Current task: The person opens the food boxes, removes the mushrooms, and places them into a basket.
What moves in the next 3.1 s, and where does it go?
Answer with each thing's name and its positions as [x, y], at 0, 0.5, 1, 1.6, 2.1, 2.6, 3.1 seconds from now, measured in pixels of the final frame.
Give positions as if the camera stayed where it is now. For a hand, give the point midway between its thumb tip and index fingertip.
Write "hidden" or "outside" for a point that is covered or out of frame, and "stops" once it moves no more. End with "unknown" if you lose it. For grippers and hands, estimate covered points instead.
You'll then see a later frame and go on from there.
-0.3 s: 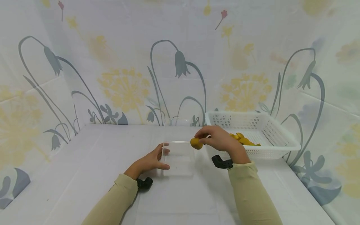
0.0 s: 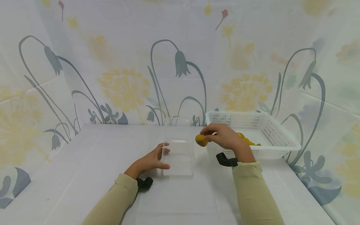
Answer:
yellow-brown mushroom: [201, 140] [214, 135] [219, 133] [225, 133] [232, 133] [234, 135] [235, 135]
right hand: [204, 136] [217, 131] [222, 130] [229, 130] [236, 130] stops

